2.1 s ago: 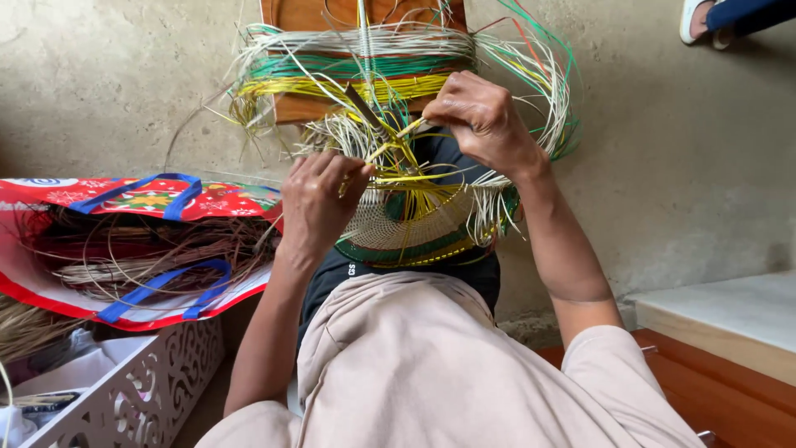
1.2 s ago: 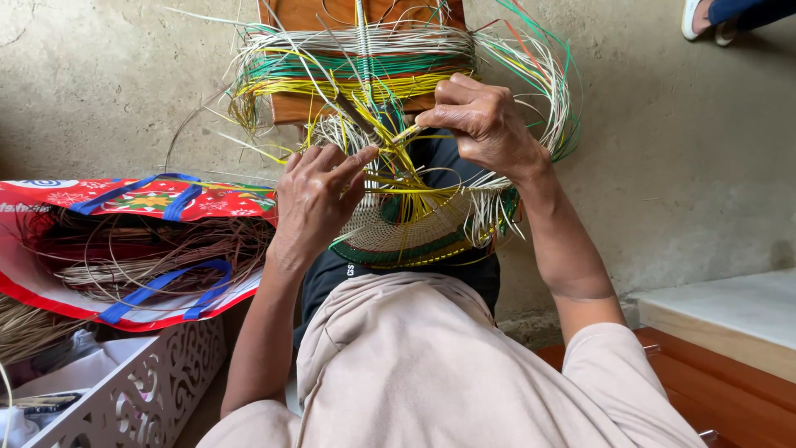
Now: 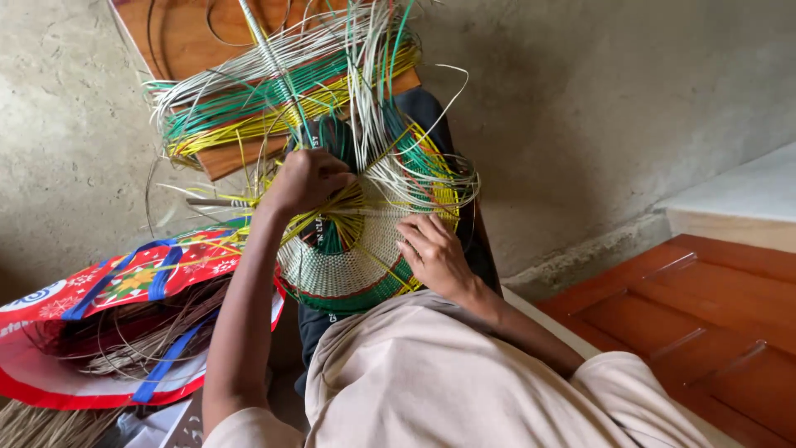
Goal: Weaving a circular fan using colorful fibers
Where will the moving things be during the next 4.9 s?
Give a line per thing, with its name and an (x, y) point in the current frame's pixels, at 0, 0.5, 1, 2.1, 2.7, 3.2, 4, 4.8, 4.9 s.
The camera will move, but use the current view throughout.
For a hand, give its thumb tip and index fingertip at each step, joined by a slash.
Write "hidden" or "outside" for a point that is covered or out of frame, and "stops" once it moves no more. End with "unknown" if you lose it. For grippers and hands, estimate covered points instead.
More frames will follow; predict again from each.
circular woven fiber fan: (367, 224) (367, 218) (381, 211) (381, 205) (380, 202) (381, 207) (380, 199) stops
left hand: (346, 183)/(347, 175) (355, 185)/(357, 176) (365, 175)/(367, 171) (368, 180)/(371, 176) (369, 179)/(371, 177) (368, 180)/(371, 175) (382, 173)/(371, 171) (234, 31)/(231, 30) (211, 31)/(207, 22)
right hand: (396, 240)/(393, 228) (406, 187)/(430, 147) (410, 147)/(459, 89) (377, 154)/(374, 106) (433, 118)/(367, 46) (390, 199)/(377, 157) (350, 71)/(373, 6) (428, 130)/(425, 99) (429, 130)/(424, 100)

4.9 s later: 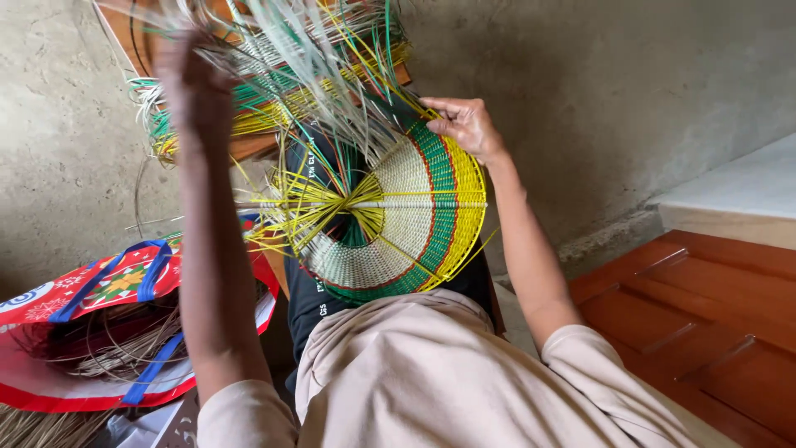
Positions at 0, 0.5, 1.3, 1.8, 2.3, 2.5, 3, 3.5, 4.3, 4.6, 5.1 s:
circular woven fiber fan: (383, 203) (358, 193) (361, 234) (364, 218) (374, 224) (387, 224) (358, 236) (357, 244) (359, 246) (362, 246) (349, 244)
left hand: (202, 33)/(198, 24) (262, 214)/(257, 210) (274, 266)/(275, 262) (297, 259)/(287, 258) (286, 248)/(278, 248) (269, 238)/(259, 232) (284, 256)/(278, 238) (278, 255)/(276, 238) (267, 286)/(284, 282) (269, 283)/(286, 280) (261, 283)/(280, 284)
right hand: (427, 129)/(423, 98) (438, 156)/(425, 132) (377, 316)/(363, 307) (432, 223)/(429, 209) (473, 192)/(470, 182) (494, 204)/(494, 201) (466, 208)/(465, 199) (373, 110)/(355, 97) (388, 136)/(369, 118) (391, 138)/(371, 119) (413, 109)/(403, 83)

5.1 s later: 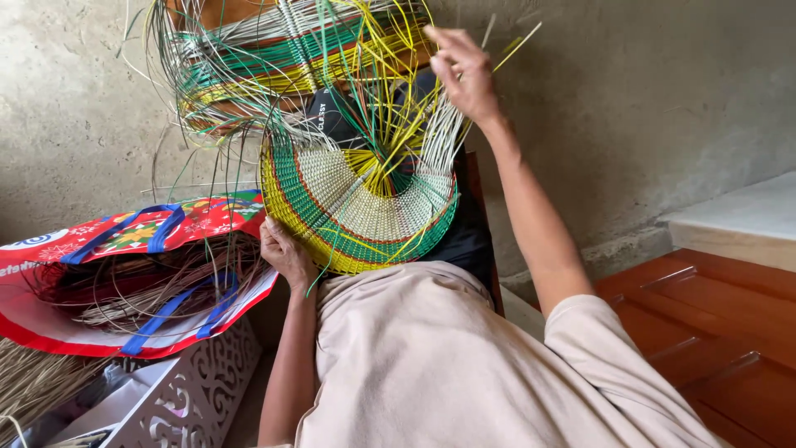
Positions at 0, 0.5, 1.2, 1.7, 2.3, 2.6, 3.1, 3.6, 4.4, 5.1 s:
circular woven fiber fan: (358, 194) (355, 191) (354, 185) outside (371, 55) (384, 151) (398, 175) stops
left hand: (269, 219)/(287, 226) (264, 209)/(281, 217) (261, 211)/(273, 211) (327, 215)/(335, 204) (255, 209)/(318, 179) (194, 193)/(214, 179) (159, 307)/(170, 297) (367, 152)/(371, 150) (377, 153)/(377, 150) (381, 149)/(379, 148)
right hand: (433, 59)/(426, 30) (442, 136)/(435, 131) (434, 203)/(435, 172) (715, 42)/(703, 15) (452, 122)/(450, 114) (458, 169)/(456, 167) (465, 213)/(477, 204) (450, 190)/(462, 164) (374, 148)/(387, 143) (375, 138)/(388, 137)

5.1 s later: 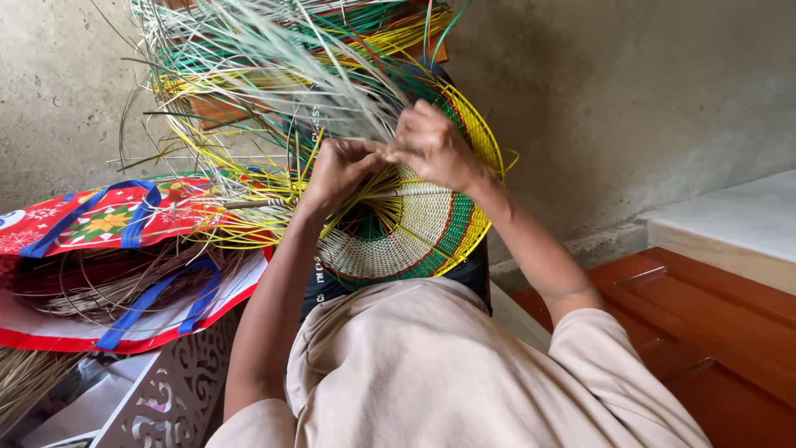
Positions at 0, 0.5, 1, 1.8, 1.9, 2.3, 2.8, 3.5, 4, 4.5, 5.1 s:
left hand: (387, 161)/(385, 160) (387, 155)/(378, 169) (397, 156)/(386, 165) (400, 149)/(400, 142) (399, 149)/(402, 144) (401, 145)/(399, 145) (407, 150)/(404, 148) (407, 145)/(405, 145) (390, 136)/(396, 138) (406, 138)/(402, 143) (410, 131)/(407, 130)
right hand: (384, 154)/(399, 154) (367, 144)/(375, 144) (391, 144)/(403, 146) (401, 138)/(407, 135) (405, 148)/(411, 149) (397, 134)/(398, 133) (403, 130)/(407, 133) (405, 132)/(410, 129) (412, 146)/(412, 147) stops

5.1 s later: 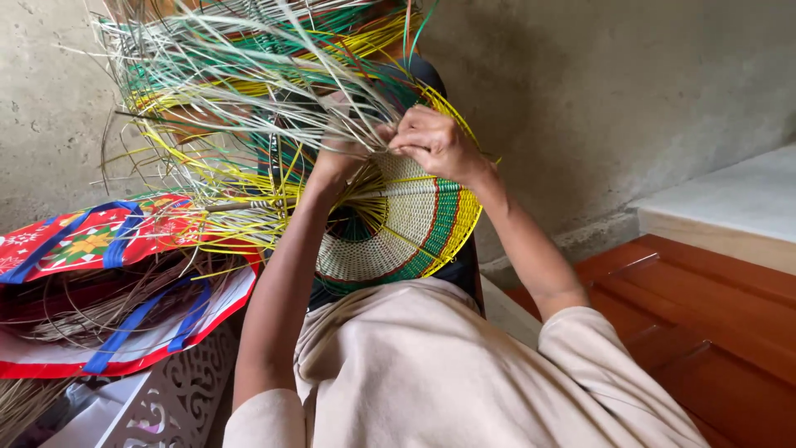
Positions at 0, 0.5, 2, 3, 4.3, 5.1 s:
right hand: (392, 144)/(394, 147) (388, 135)/(395, 118) (403, 134)/(408, 134) (399, 122)/(404, 123) (414, 84)/(413, 81) (413, 121)/(413, 113)

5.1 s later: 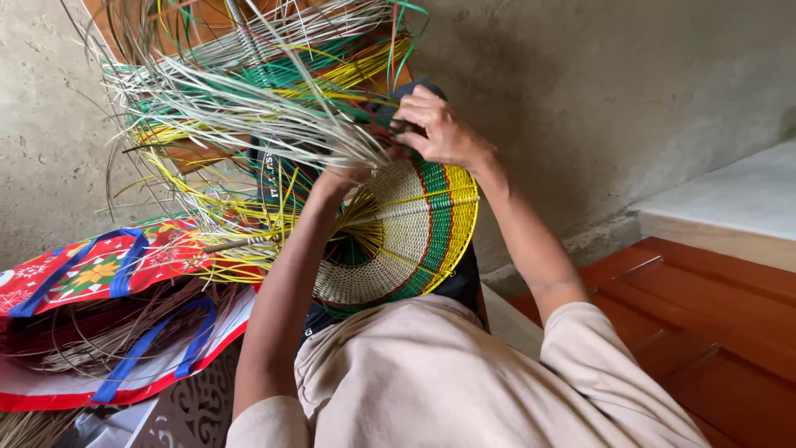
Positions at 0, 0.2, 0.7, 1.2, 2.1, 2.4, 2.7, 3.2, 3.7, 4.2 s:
left hand: (390, 146)/(387, 138) (381, 139)/(374, 135) (371, 131)/(373, 129) (382, 134)/(379, 138) (387, 132)/(386, 131) (387, 129)/(384, 130) (379, 131)/(377, 125) (380, 139)/(379, 132) (382, 127)/(378, 119) (384, 120)/(382, 117)
right hand: (400, 138)/(399, 130) (399, 121)/(403, 116) (382, 139)/(389, 134) (382, 129)/(390, 127) (394, 118)/(392, 116) (382, 114)/(383, 110) (386, 121)/(391, 120) (383, 127)/(382, 122) (383, 110)/(387, 108) (402, 126)/(397, 118)

